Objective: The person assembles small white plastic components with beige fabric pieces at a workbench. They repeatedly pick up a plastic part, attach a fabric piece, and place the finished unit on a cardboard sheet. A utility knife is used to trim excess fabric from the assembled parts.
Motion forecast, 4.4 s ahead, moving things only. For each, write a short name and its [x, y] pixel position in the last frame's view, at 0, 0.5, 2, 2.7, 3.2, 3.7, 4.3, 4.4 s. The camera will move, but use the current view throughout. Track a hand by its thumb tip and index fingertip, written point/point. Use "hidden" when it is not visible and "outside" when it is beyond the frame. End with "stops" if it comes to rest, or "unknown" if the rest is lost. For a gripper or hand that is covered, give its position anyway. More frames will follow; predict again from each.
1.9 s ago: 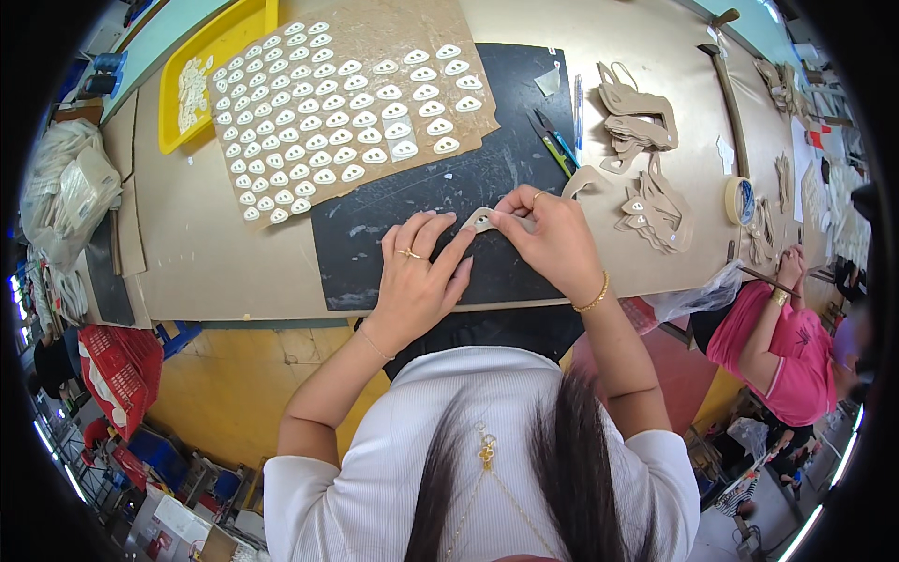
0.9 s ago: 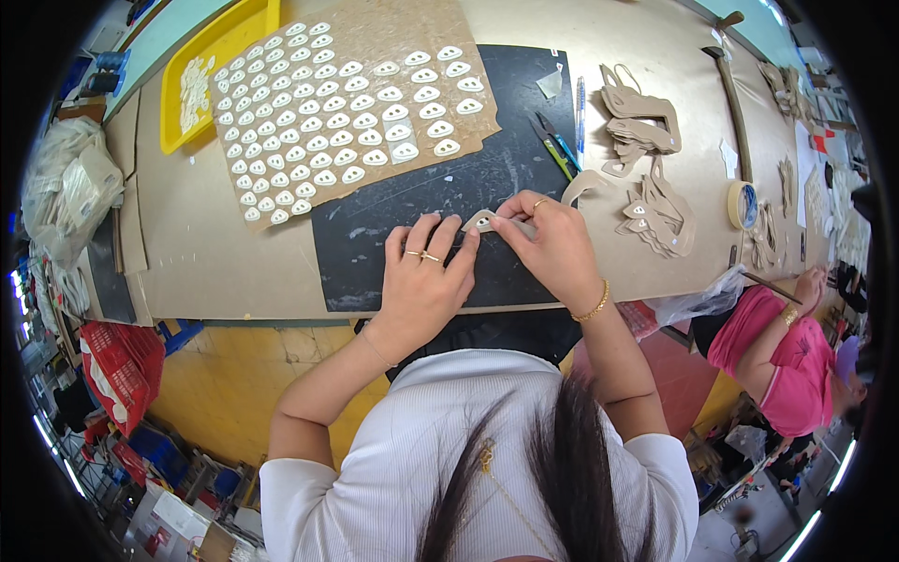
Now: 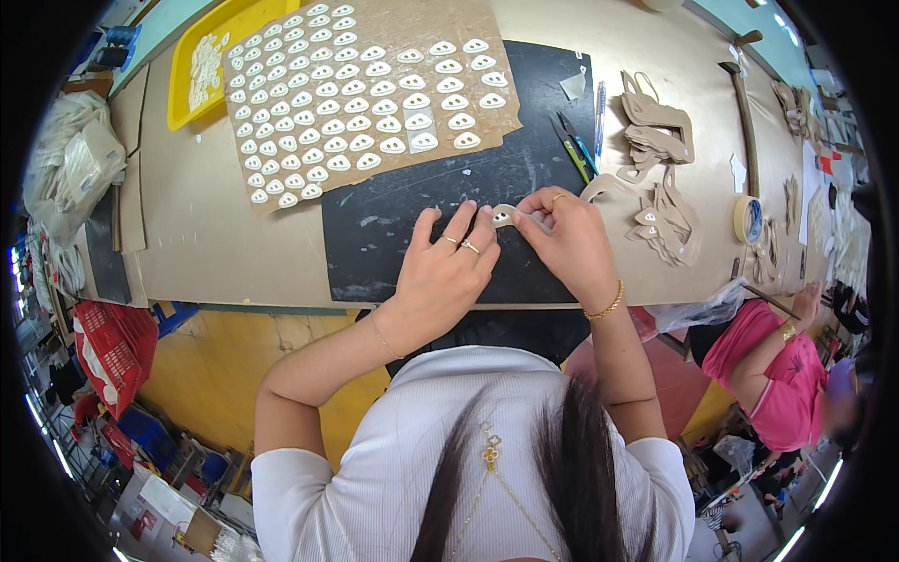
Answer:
beige fabric strip: [576, 205] [576, 202] [573, 217] [580, 220] [560, 224] [535, 242] [530, 237] [517, 245]
left hand: [481, 261]/[486, 237] [477, 263]/[491, 228] [495, 270]/[504, 246] [496, 262]/[505, 243] [502, 260]/[522, 232] [489, 245]/[509, 220] [485, 244]/[507, 214] [482, 244]/[502, 216]
right hand: [519, 216]/[525, 214] [516, 215]/[526, 213] [523, 246]/[511, 219] [531, 242]/[516, 215] [610, 210]/[584, 180] [579, 225]/[562, 208] [553, 272]/[532, 265] [541, 280]/[528, 270]

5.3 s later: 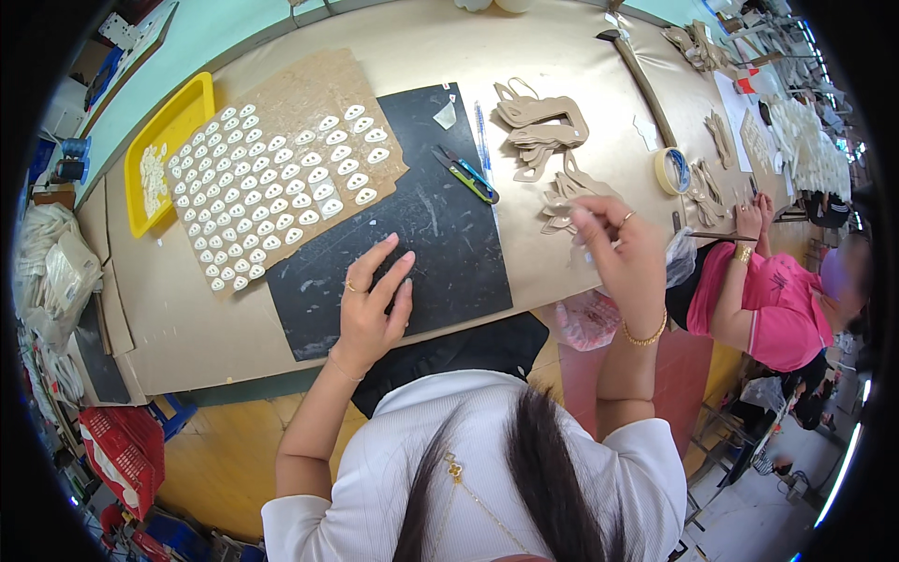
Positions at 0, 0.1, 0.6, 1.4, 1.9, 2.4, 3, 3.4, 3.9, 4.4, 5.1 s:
beige fabric strip: [587, 208] [589, 201] [569, 202] stops
small white plastic piece: [553, 222] [555, 208] [563, 207] hidden hidden hidden hidden hidden hidden hidden hidden
beige fabric strip: hidden hidden hidden hidden hidden hidden [562, 131] [562, 132] [563, 118] [632, 139] [470, 286]
small white plastic piece: [257, 271] [257, 271] [257, 271] hidden hidden hidden hidden hidden [198, 284] [407, 277] [415, 278]
left hand: [403, 285]/[410, 255] [399, 283]/[406, 255] [393, 282]/[399, 254] [268, 283]/[254, 268] [264, 280]/[257, 266] [254, 279]/[252, 265] [258, 276]/[252, 266] [256, 276]/[251, 269] [221, 271]/[209, 268] [409, 292]/[405, 282] [385, 303]/[368, 277]
right hand: [568, 214]/[569, 206] [587, 195]/[584, 188] [620, 193]/[628, 184] [557, 130]/[560, 122] [557, 134]/[563, 128] [557, 134]/[563, 128] [556, 134]/[561, 129] [555, 134]/[561, 129] [573, 123]/[577, 120] [632, 143]/[634, 131] [430, 274]/[438, 278]

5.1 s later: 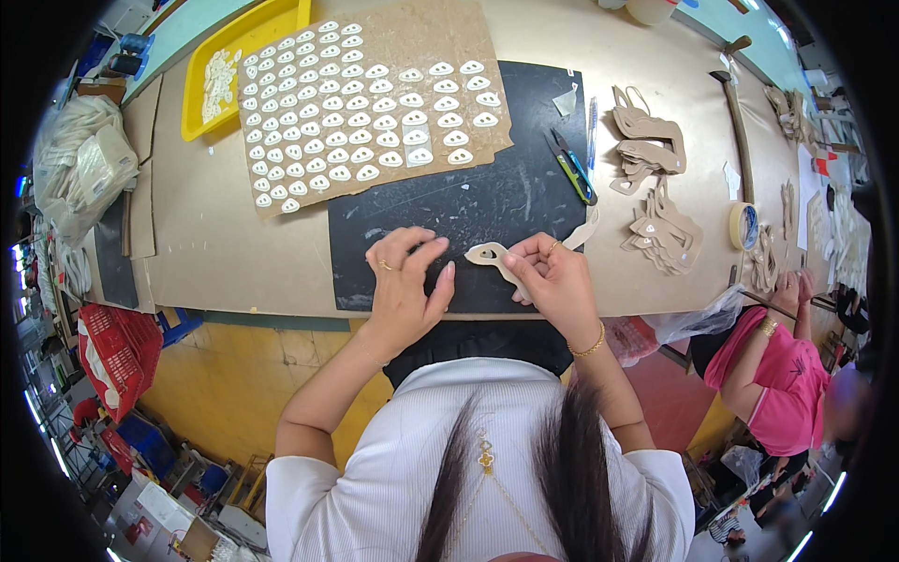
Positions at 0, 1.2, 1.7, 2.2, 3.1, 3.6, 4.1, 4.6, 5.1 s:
beige fabric strip: [541, 278] [548, 263] [554, 259] [554, 256] [564, 254] [561, 253] [538, 287] [555, 280] [541, 291]
translucent gray rubber scrap: [565, 103] [565, 103] [565, 103] [565, 103] [565, 103] [565, 103] [565, 103] [569, 101] [489, 243]
left hand: [450, 271]/[444, 240] [456, 287]/[469, 259] [453, 285]/[469, 260] [455, 293]/[472, 262] [459, 296]/[477, 258] [457, 286]/[476, 250] [462, 277]/[475, 247] [457, 274]/[474, 244] [457, 285]/[473, 258]
right hand: [505, 255]/[509, 261] [494, 257]/[503, 261] [494, 259]/[506, 261] [495, 253]/[505, 261] [505, 286]/[494, 251] [502, 285]/[495, 248] [527, 257]/[512, 232] [568, 104]/[588, 103] [486, 246]/[502, 240]

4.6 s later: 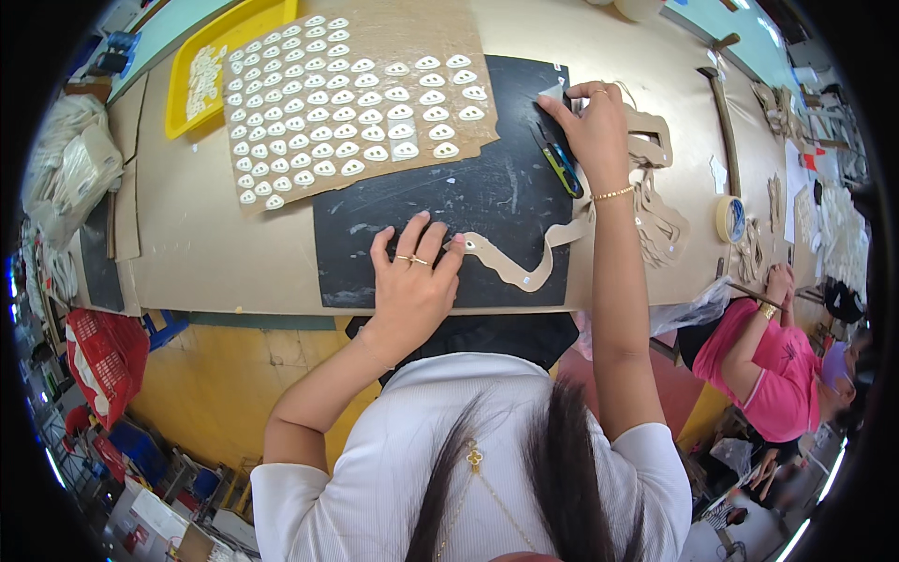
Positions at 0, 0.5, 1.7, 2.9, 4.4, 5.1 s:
beige fabric strip: [541, 274] [527, 285] [547, 240] [541, 273] [698, 241] [670, 230]
small white plastic piece: [471, 244] [465, 247] [467, 246] [468, 245] [642, 225] hidden
translucent gray rubber scrap: [553, 96] [474, 239] [472, 243] [555, 85] stops
left hand: [442, 270]/[459, 240] [443, 281]/[458, 254] [453, 271]/[458, 256] [448, 262]/[455, 231] [258, 216]/[258, 205] [264, 209]/[258, 204]
right hand: [552, 99]/[572, 97] [471, 241]/[487, 235] [472, 245]/[477, 237] [556, 185]/[593, 168] [694, 249]/[695, 242] [593, 193]/[606, 171]

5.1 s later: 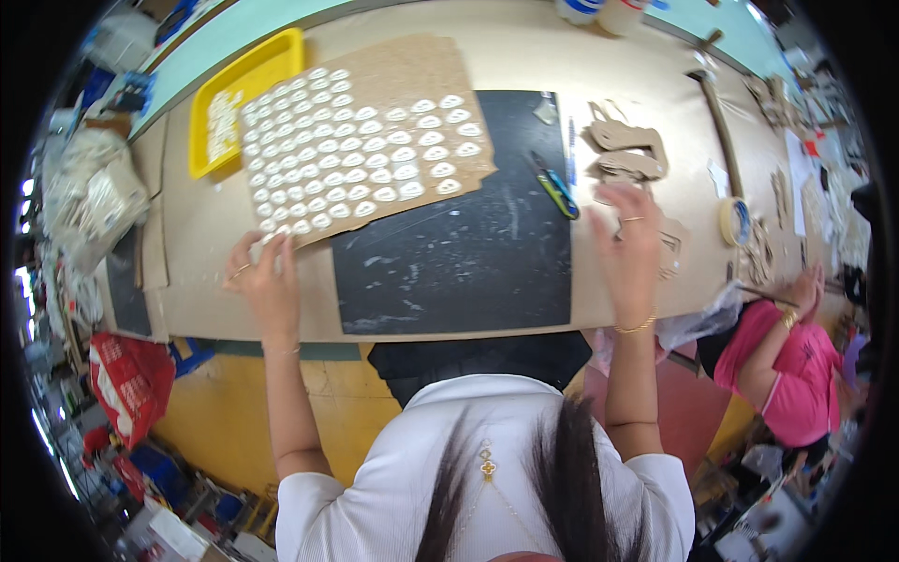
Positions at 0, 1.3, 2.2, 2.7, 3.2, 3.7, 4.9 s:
beige fabric strip: hidden hidden [629, 164] [630, 193] [547, 254] stops
small white plastic piece: [281, 236] [460, 263] [483, 269] stops
green and blue thread snips: [555, 188] [516, 149] [552, 186] stops
left hand: [287, 244]/[281, 239] [451, 275]/[454, 263] [474, 278]/[465, 241] [455, 304]/[461, 289] [457, 310]/[471, 287] [458, 312]/[477, 282] [472, 305]/[485, 278]
right hand: [591, 212]/[601, 189] [500, 149]/[500, 127] [627, 164]/[629, 151] [615, 200]/[614, 186] [494, 267]/[504, 266] [494, 268]/[504, 268] [501, 272]/[513, 268]

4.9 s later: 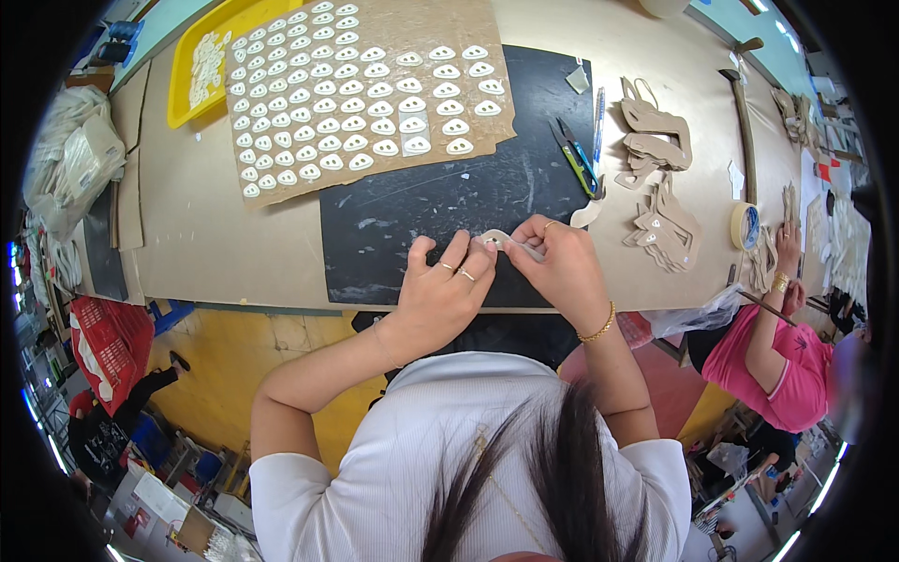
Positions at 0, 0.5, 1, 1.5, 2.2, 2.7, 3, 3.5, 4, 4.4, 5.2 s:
beige fabric strip: [565, 235] [567, 234] [571, 226] [567, 226] [562, 262] [555, 266] [571, 286] [680, 226] [677, 223] [677, 223] hidden
small white plastic piece: [493, 242] [496, 242] [496, 239] [493, 235] [494, 237] [491, 246] [512, 262] [628, 236] hidden hidden hidden
green and blue thread snips: [577, 160] [577, 160] [577, 160] [577, 160] [577, 160] [577, 160] [577, 160] [577, 160] [577, 160] [584, 148] [598, 131]
left hand: [472, 276]/[489, 249] [476, 277]/[491, 250] [471, 281]/[487, 243] [472, 273]/[483, 242] [468, 261]/[485, 229] [488, 268]/[493, 246] [484, 280]/[489, 239] [436, 175]/[429, 150] [457, 157]/[455, 139] [466, 200]/[469, 177] [480, 201]/[478, 174]
right hand: [507, 245]/[519, 241] [512, 243]/[522, 244] [514, 247]/[517, 233] [514, 261]/[501, 233] [562, 211]/[560, 198] [553, 247]/[569, 249] [582, 269]/[588, 262] [698, 242]/[697, 239] [637, 199]/[652, 183] [577, 155]/[587, 133] [596, 129]/[605, 130]

